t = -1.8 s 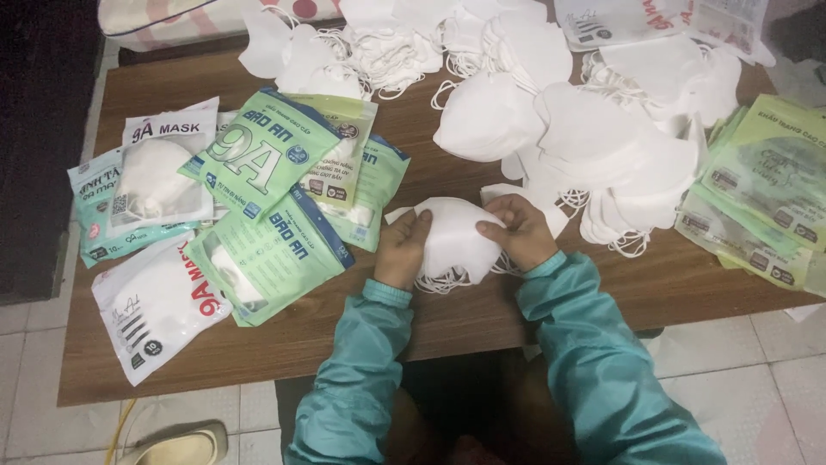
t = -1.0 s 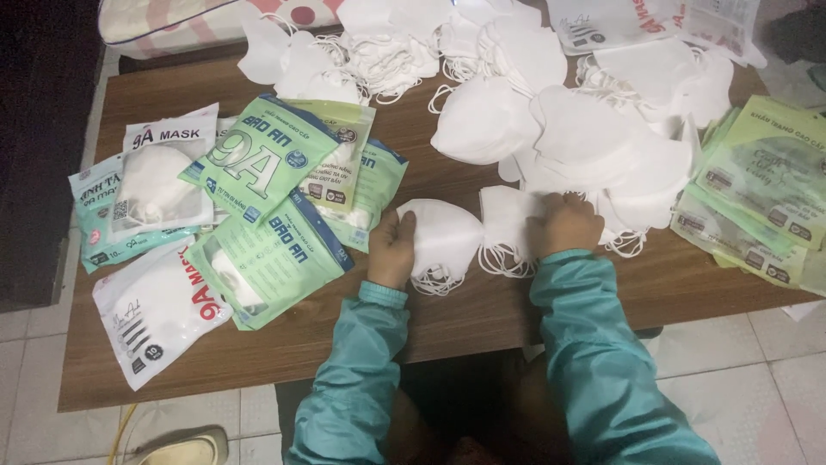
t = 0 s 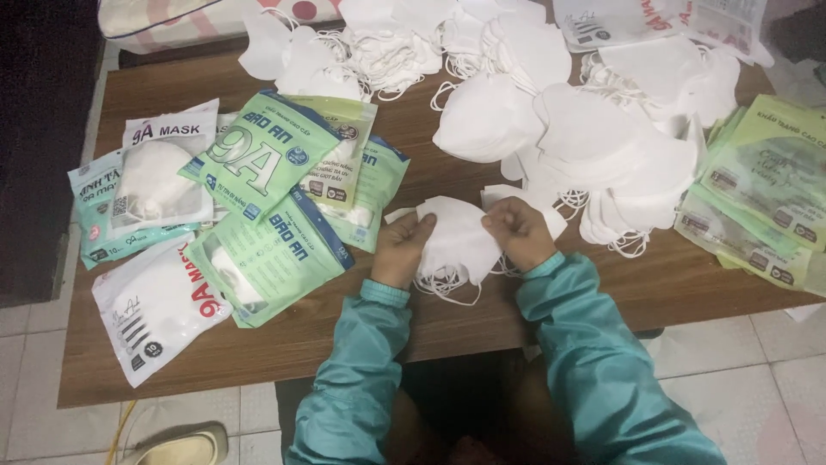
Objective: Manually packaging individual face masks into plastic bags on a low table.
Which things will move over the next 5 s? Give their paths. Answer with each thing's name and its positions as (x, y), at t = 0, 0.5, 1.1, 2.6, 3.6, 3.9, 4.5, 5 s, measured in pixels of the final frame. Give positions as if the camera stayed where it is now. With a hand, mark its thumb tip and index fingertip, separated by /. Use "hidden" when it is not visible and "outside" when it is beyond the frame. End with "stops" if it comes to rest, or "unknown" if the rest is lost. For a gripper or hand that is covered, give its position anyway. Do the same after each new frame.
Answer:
stack of folded white masks: (441, 248) (444, 238) (442, 239) (444, 245) (448, 251) (447, 249) (448, 240) (402, 222)
white face mask: hidden (512, 216) (520, 198) hidden hidden hidden hidden hidden
white face mask: hidden hidden hidden (530, 194) (461, 221) (458, 223) hidden hidden
left hand: (428, 215)/(431, 214) (410, 211)/(412, 205) (416, 215)/(412, 189) (416, 216)/(409, 212) (419, 214)/(418, 212) (414, 214)/(420, 219) (424, 214)/(413, 210) (351, 217)/(354, 210)
right hand: (487, 217)/(488, 213) (528, 228)/(552, 203) (562, 193)/(563, 189) (563, 187)/(572, 186) (495, 211)/(499, 208) (488, 214)/(495, 211) (476, 217)/(484, 213) (448, 150)/(444, 135)

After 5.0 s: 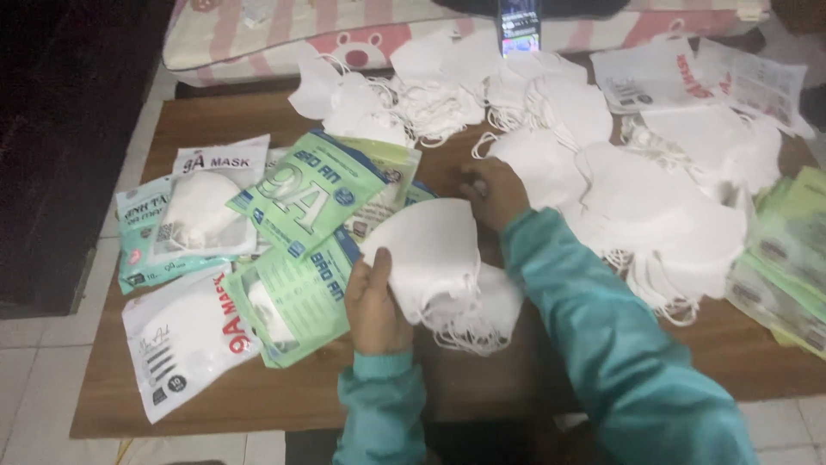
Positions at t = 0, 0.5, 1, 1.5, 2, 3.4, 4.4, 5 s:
stack of folded white masks: (426, 256) (479, 376) (447, 339) (395, 263) (424, 262) (425, 266) (439, 278) (454, 286)
bundle of white masks with tangled loops: (439, 101) (439, 101) (496, 102) (503, 214) (502, 205) stops
white face mask: hidden hidden hidden hidden hidden (494, 207) (452, 244) hidden
left hand: (378, 249)/(378, 241) (413, 352)/(415, 330) (392, 328)/(405, 303) (349, 262)/(350, 256) (385, 247)/(381, 239) (399, 247)/(369, 216) (410, 240)/(410, 243) (436, 262)/(428, 256)
right hand: (468, 184)/(464, 169) (494, 133)/(490, 78) (537, 142)/(531, 89) (528, 245)/(516, 220) (502, 188)/(538, 144) (491, 223)/(493, 213) (480, 256)/(479, 246) (505, 214)/(518, 192)

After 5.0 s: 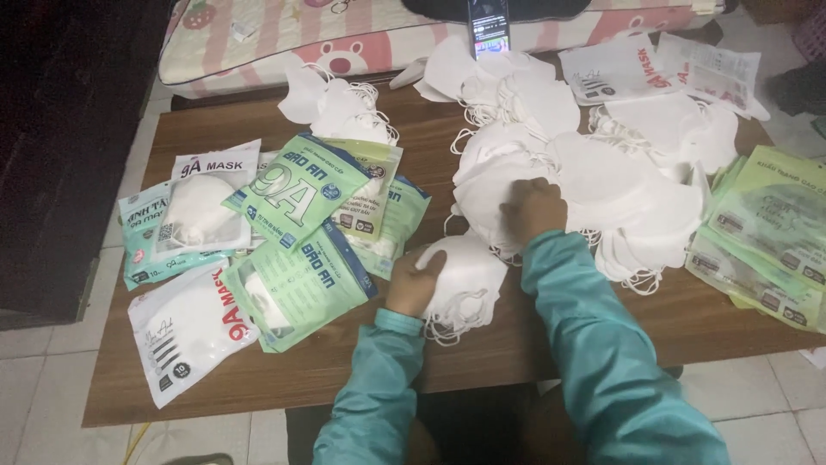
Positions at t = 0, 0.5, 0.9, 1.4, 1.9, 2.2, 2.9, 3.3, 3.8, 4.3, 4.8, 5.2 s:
stack of folded white masks: (458, 274) (439, 254) (441, 261) (452, 264) (455, 253) (442, 252) (439, 249) (438, 255) (447, 249) (387, 227) (417, 243) (427, 243)
small pile of white masks: (472, 284) (472, 284) (472, 284) (472, 284) (472, 284) (472, 284) (472, 284) (472, 284) (472, 284) (454, 271) (544, 263) (532, 272)
white face mask: (501, 200) (505, 198) (482, 226) (458, 250) hidden hidden hidden hidden hidden hidden hidden hidden
white face mask: hidden hidden hidden hidden hidden hidden (496, 192) (477, 211) (450, 237) hidden hidden hidden
left hand: (441, 250)/(433, 247) (423, 243)/(415, 233) (422, 233)/(416, 223) (430, 239)/(428, 231) (441, 240)/(417, 208) (421, 239)/(427, 225) (420, 239)/(423, 226) (421, 228)/(419, 227) (423, 237)/(421, 228) (360, 230)/(351, 223) (390, 237)/(371, 213) (403, 238)/(406, 224)
right hand: (506, 207)/(518, 187) (538, 197)/(536, 190) (518, 229)/(509, 222) (480, 246)/(478, 238) (479, 230)/(485, 209) (508, 201)/(503, 188) (520, 207)/(520, 191) (512, 222)/(510, 215) (475, 249)/(476, 242) (428, 312)/(431, 268) (551, 301)/(535, 264) (538, 254)/(527, 228)

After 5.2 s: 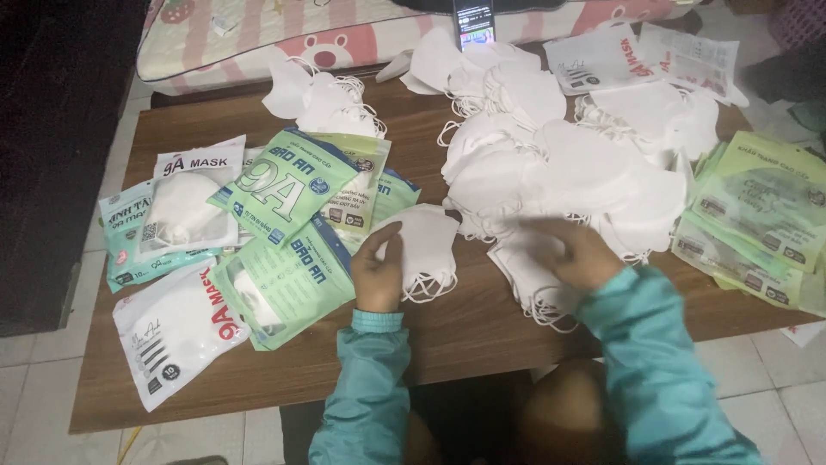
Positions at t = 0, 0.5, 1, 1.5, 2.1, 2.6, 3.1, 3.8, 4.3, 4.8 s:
stack of folded white masks: (419, 243) (422, 248) (421, 249) (423, 248) (425, 253) (453, 262) (454, 270) (445, 260) (441, 258) (463, 270)
white face mask: hidden (486, 188) (500, 205) (504, 232) (505, 227) (460, 256) hidden hidden hidden hidden
white face mask: hidden hidden hidden hidden hidden hidden (523, 261) (545, 242) (507, 251) (472, 267)
left hand: (394, 238)/(398, 225) (400, 236)/(402, 225) (402, 235)/(405, 227) (401, 234)/(403, 226) (406, 236)/(408, 230) (432, 246)/(430, 244) (435, 250)/(436, 250) (423, 245)/(426, 243) (426, 241)/(436, 239) (441, 245)/(452, 246)
right hand: (529, 250)/(518, 224) (500, 202)/(500, 191) (523, 221)/(530, 219) (512, 228)/(530, 200) (522, 215)/(529, 205) (471, 240)/(475, 230) (525, 256)/(546, 224) (563, 220)/(564, 209) (512, 230)/(513, 219) (472, 237)/(474, 233)

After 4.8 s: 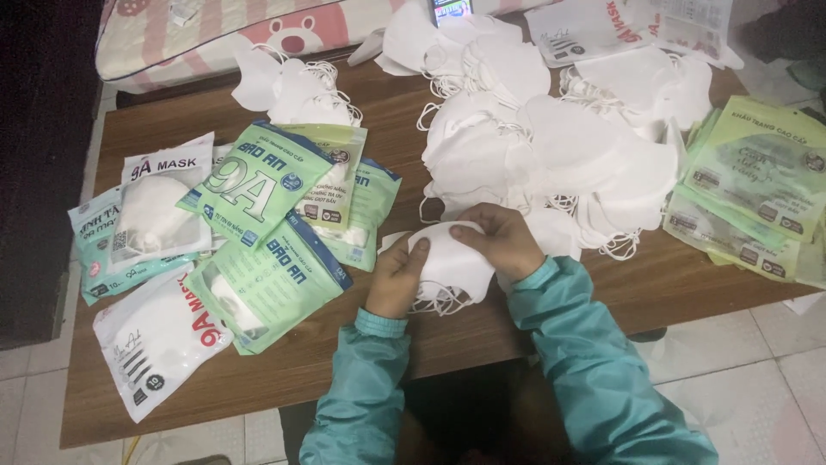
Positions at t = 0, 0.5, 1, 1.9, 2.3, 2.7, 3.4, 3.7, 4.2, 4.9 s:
stack of folded white masks: (445, 264) (394, 238) (395, 240) (439, 253) (425, 252) (422, 252) (450, 268) (437, 262) (423, 257) (441, 261)
white face mask: hidden (514, 248) (514, 245) (449, 247) hidden hidden hidden hidden hidden hidden
white face mask: hidden hidden hidden hidden (511, 246) (513, 242) (455, 264) hidden hidden hidden
white face mask: hidden hidden hidden hidden hidden hidden hidden hidden (510, 240) (460, 253)
left hand: (421, 240)/(434, 239) (355, 229)/(364, 219) (358, 230)/(367, 221) (403, 235)/(413, 233) (390, 232)/(399, 232) (388, 234)/(393, 228) (421, 239)/(429, 241) (413, 241)/(411, 229) (391, 238)/(400, 224) (420, 240)/(416, 231)
right hand: (453, 229)/(456, 224) (528, 236)/(545, 206) (540, 239)/(541, 223) (473, 221)/(470, 213) (518, 239)/(528, 212) (541, 239)/(540, 219) (459, 242)/(461, 231) (478, 231)/(481, 215) (533, 239)/(539, 212) (470, 234)/(469, 214)

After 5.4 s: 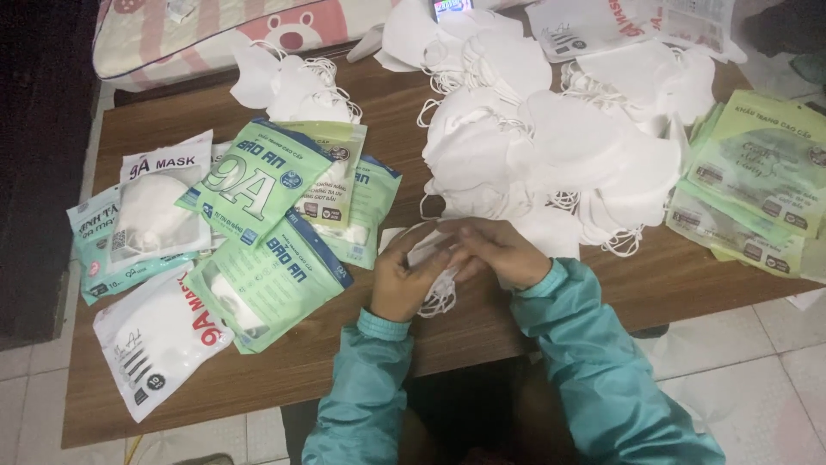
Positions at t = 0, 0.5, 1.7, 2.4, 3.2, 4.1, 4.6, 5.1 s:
stack of folded white masks: (432, 256) (436, 256) (425, 249) (440, 255) (448, 266) (431, 255) (430, 258) (437, 257)
white face mask: hidden (510, 249) (527, 219) (444, 247) (455, 261) hidden hidden hidden
left hand: (454, 248)/(438, 223) (410, 231)/(413, 224) (395, 233)/(401, 219) (438, 239)/(431, 229) (436, 240)/(433, 237) (399, 227)/(401, 222) (406, 231)/(404, 224) (406, 230)/(416, 225)
right hand: (464, 227)/(443, 229) (504, 225)/(501, 204) (552, 199)/(555, 185) (462, 213)/(443, 203) (463, 230)/(454, 221) (532, 237)/(540, 208) (544, 218)/(540, 194) (510, 223)/(487, 218)

